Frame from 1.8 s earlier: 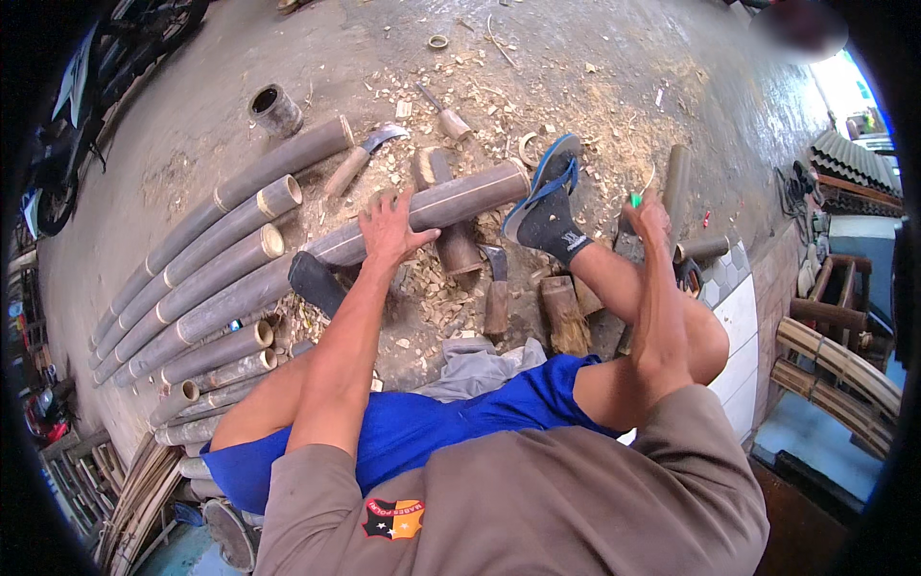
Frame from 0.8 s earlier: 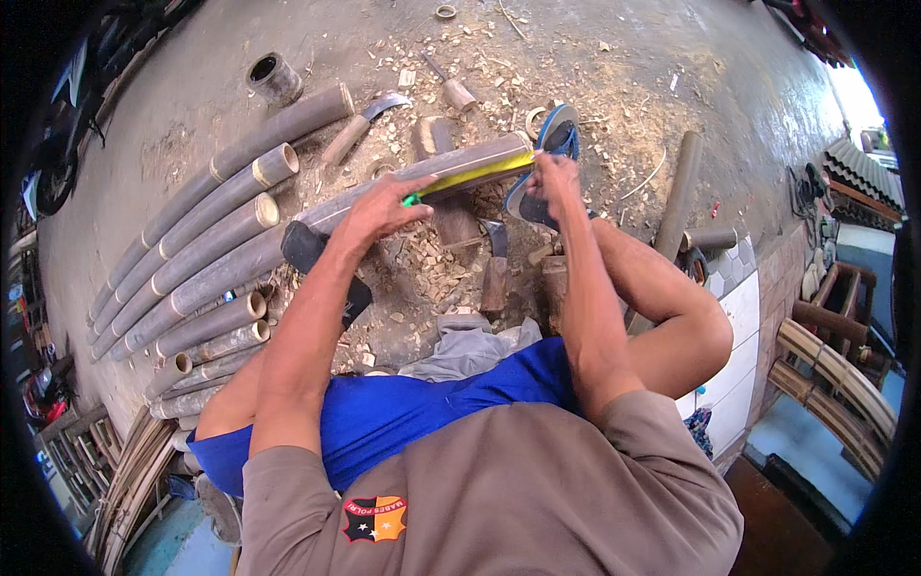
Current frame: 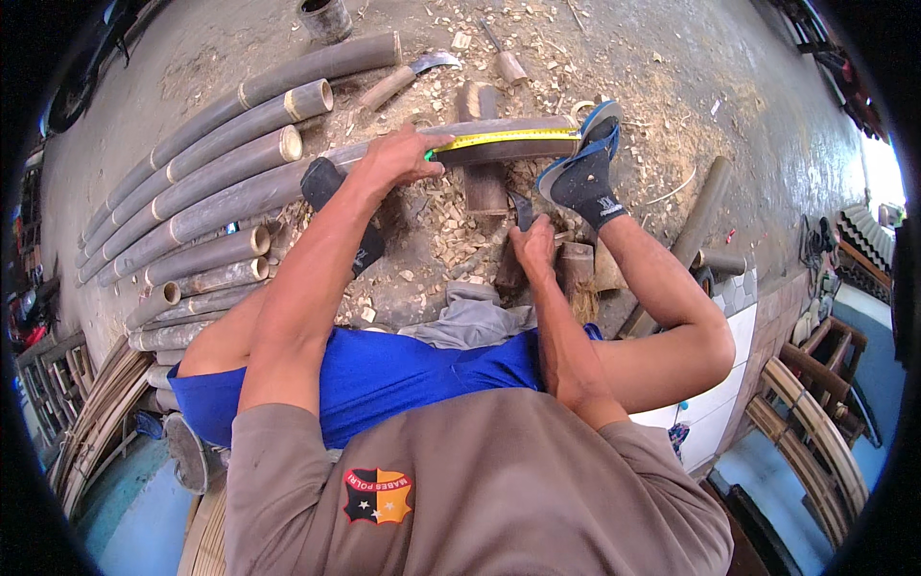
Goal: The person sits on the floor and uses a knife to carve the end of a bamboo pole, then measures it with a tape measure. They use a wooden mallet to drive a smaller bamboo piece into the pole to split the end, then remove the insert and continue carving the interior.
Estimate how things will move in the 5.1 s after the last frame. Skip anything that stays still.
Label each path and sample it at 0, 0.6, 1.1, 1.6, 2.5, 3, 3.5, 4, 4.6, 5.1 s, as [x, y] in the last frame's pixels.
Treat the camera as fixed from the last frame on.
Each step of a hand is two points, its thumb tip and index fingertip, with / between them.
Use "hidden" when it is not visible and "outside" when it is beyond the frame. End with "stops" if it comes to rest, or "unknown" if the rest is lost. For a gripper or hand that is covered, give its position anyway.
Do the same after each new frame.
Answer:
green and black tape measure: [430, 154] [437, 154] [437, 154] [439, 243] [424, 265] stops
short carving knife with a thick wooden handle: [520, 239] [496, 170] [489, 169] [513, 236] [511, 185] [498, 176] [496, 179] [505, 212] [513, 229] [513, 229]
curved sickle knife with a long pale handle: [401, 79] [401, 79] [401, 79] [401, 79] [401, 79] [401, 79] [401, 79] [401, 79] [441, 62] [519, 184]
left hand: [436, 172]/[450, 139] [442, 173]/[453, 142] [441, 173]/[450, 143] [459, 260]/[462, 230] [448, 175]/[451, 121] [475, 144]/[450, 124] [475, 144]/[449, 126] [471, 139]/[448, 125] [440, 81]/[429, 86] [463, 132]/[440, 122]
right hand: [516, 223]/[532, 222] [489, 160]/[498, 163] [481, 163]/[492, 170] [503, 220]/[511, 224] [501, 175]/[507, 181] [489, 167]/[495, 175] [486, 175]/[496, 182] [493, 202]/[503, 210] [519, 139]/[519, 146] [514, 163]/[512, 170]

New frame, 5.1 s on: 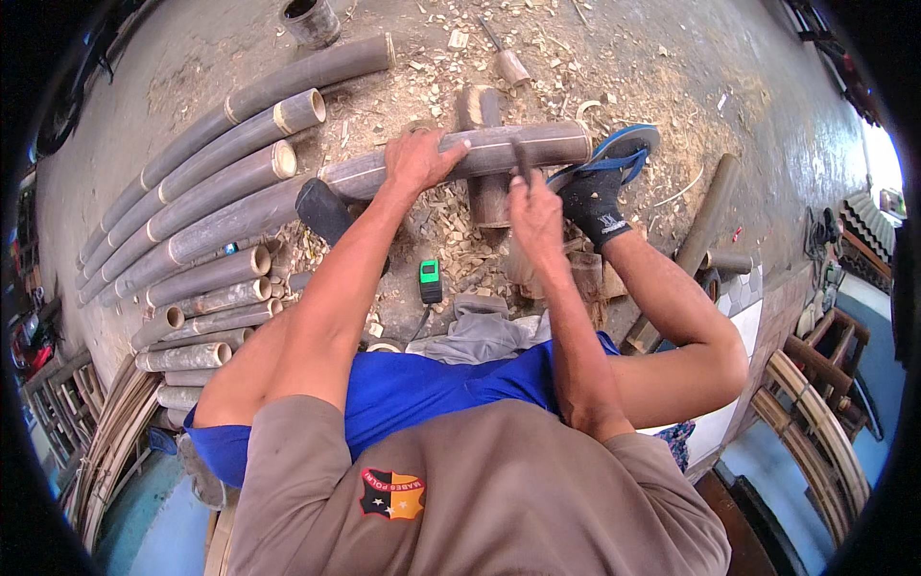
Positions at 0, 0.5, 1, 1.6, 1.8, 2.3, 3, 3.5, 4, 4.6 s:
long bamboo pole with a marked line: [350, 179] [354, 180] [353, 174] [287, 200] stops
curved sickle knife with a long pale handle: [528, 199] [504, 204] [507, 207] [499, 266] [479, 257] [522, 242] [518, 244] [515, 246] [491, 249] [488, 279]
short dark grey bamboo tube: hidden hidden hidden hidden hidden [272, 455] [272, 455] [279, 444] [182, 396] [397, 108]
left hand: [467, 141]/[441, 129] [480, 152]/[448, 137] [478, 153]/[447, 136] [374, 155]/[366, 124] [228, 159]/[213, 132] [273, 342]/[259, 337] [294, 301]/[278, 299] [270, 435]/[271, 453] [163, 389]/[178, 366] [389, 72]/[414, 75]
right hand: [522, 176]/[519, 181] [494, 177]/[500, 187] [495, 186]/[504, 198] [479, 253]/[491, 254] [470, 265]/[486, 259] [496, 230]/[500, 226] [517, 225]/[511, 211] [498, 244]/[501, 217] [486, 262]/[485, 220] [479, 287]/[493, 275]

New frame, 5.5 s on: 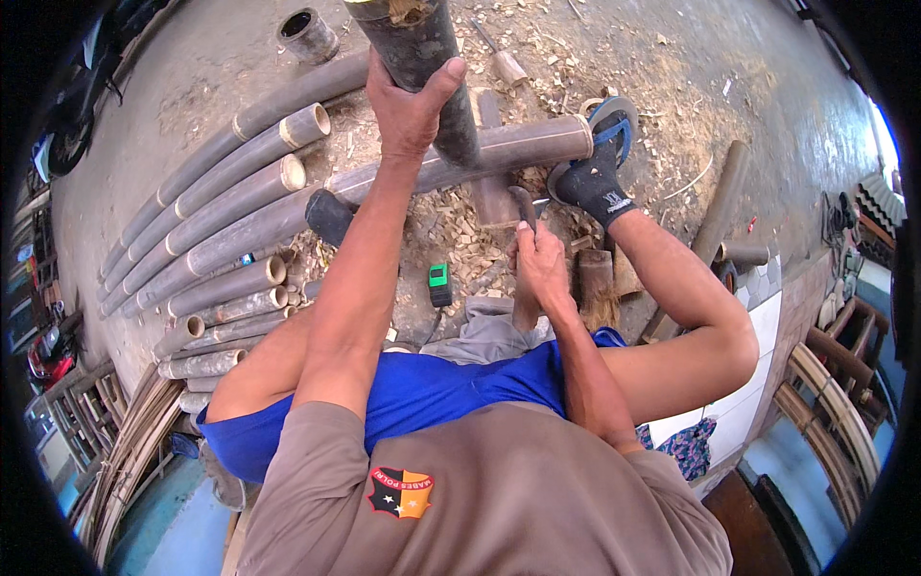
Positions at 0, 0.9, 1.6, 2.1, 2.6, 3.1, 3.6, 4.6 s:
short carving knife with a thick wooden handle: [529, 243] [529, 243] [529, 243] [529, 243] [529, 243] [539, 255] [462, 94] [256, 15]
curved sickle knife with a long pale handle: [530, 256] [471, 235] [496, 283] [486, 282] [511, 259] [482, 286] stops
short dark grey bamboo tube: [429, 72] [444, 78] [421, 42] [448, 29] [513, 35] stops
thick frayed brown bamboo mallet: [596, 291] [596, 291] [596, 291] [596, 291] [596, 291] [596, 291] [596, 291] [790, 260]
left hand: [461, 63]/[420, 42] [483, 77]/[428, 46] [455, 69]/[416, 67] [475, 32]/[439, 26] [508, 233]/[510, 223] [534, 265]/[547, 252] [479, 113]/[466, 92] [267, 1]/[255, 12]
right hand: [523, 225]/[519, 239] [453, 205]/[461, 207] [485, 277]/[488, 271] [480, 281]/[479, 270] [497, 266]/[502, 258] [722, 331]/[722, 329] [578, 158]/[587, 152] [786, 274]/[788, 254]

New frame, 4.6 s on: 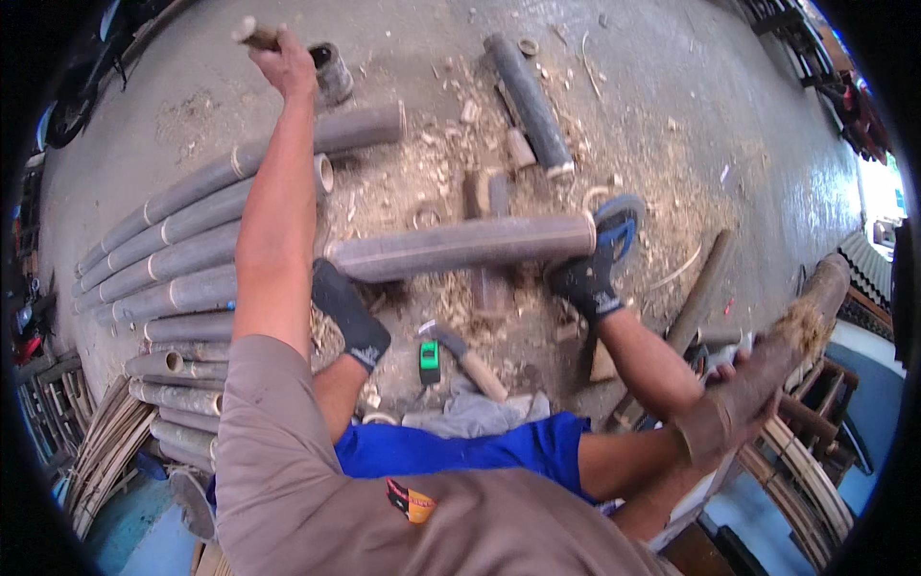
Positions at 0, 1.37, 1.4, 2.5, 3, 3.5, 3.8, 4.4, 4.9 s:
short carving knife with a thick wooden handle: [271, 43] [553, 260] [551, 259] [578, 301] [557, 262] [539, 249] [539, 247] [526, 252] [536, 250]
thick frayed brown bamboo mallet: [763, 363] [737, 332] [756, 343] [753, 359] [731, 330] [678, 271] [594, 288] [723, 289] [772, 361]
left hand: [284, 27]/[269, 35] [568, 257]/[559, 231] [566, 256]/[557, 231] [584, 302]/[585, 278] [568, 261]/[564, 231] [554, 248]/[541, 224] [556, 245]/[541, 222] [541, 242]/[528, 222] [548, 246]/[536, 223]
right hand: [757, 385]/[761, 360] [688, 381]/[714, 354] [711, 380]/[734, 350] [737, 377]/[729, 353] [705, 362]/[703, 340] [657, 328]/[679, 300] [674, 316]/[667, 291] [681, 332]/[690, 316] [698, 344]/[732, 344]

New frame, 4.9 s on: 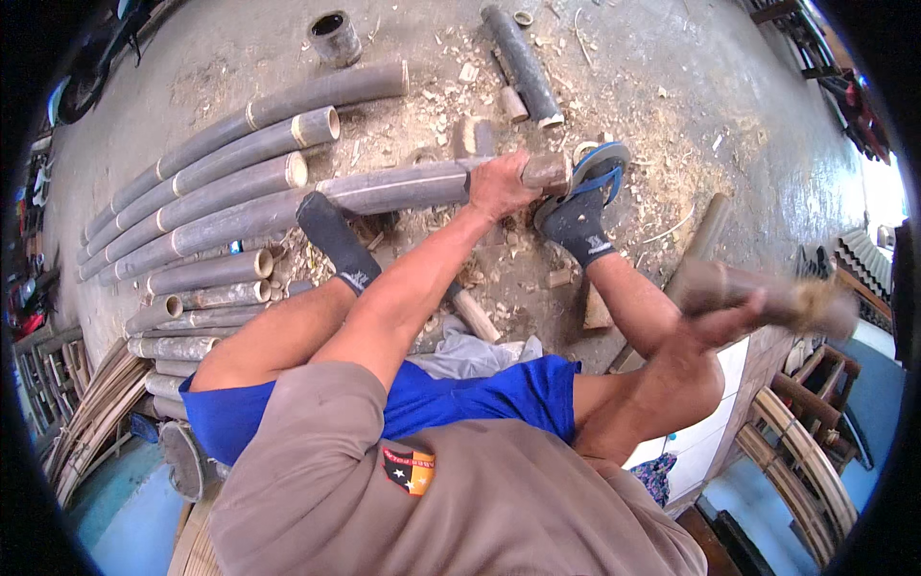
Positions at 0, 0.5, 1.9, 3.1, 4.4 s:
short carving knife with a thick wooden handle: [522, 174] [529, 174] [531, 171] [379, 174] [385, 178]
thick frayed brown bamboo mallet: [766, 300] [639, 255] [621, 279] [571, 240] [314, 239]
left hand: [539, 188]/[527, 167] [547, 186]/[532, 167] [549, 181]/[534, 167] [382, 151]/[382, 156] [408, 167]/[405, 174]
right hand: [686, 272]/[722, 279] [631, 287]/[618, 271] [599, 330]/[606, 303] [549, 298]/[583, 268] [398, 276]/[374, 204]

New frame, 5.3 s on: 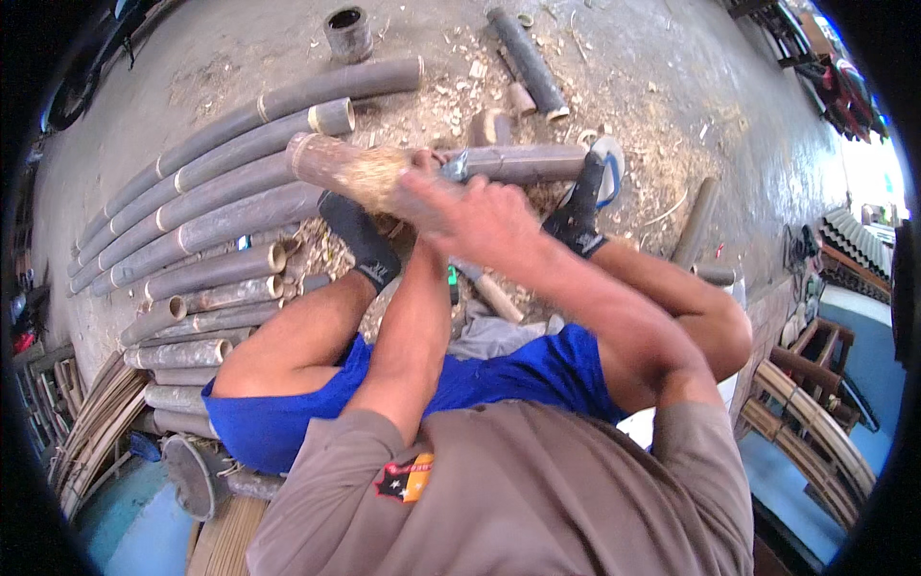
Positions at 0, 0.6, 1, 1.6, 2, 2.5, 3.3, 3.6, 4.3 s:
short carving knife with a thick wooden handle: [436, 166] [407, 171] [414, 167] [417, 167] [416, 163] [479, 163] [517, 153] [499, 119] [548, 206]
thick frayed brown bamboo mallet: [391, 187] [293, 234] [361, 199] [188, 346] [248, 293] [619, 227] [669, 238] [684, 225] [677, 215]
left hand: [431, 162]/[433, 169] [424, 160]/[428, 166] [426, 164]/[432, 172] [429, 155]/[432, 156] [427, 151]/[423, 149] [504, 156]/[491, 149] [525, 161]/[518, 145] [518, 129]/[500, 114] [561, 224]/[565, 201]
right hand: [416, 233]/[388, 195] [348, 262]/[307, 223] [388, 235]/[353, 180] [284, 324]/[227, 300] [360, 259]/[321, 211] [617, 288]/[645, 243] [650, 286]/[649, 267] [646, 271]/[648, 249] [627, 279]/[634, 252]

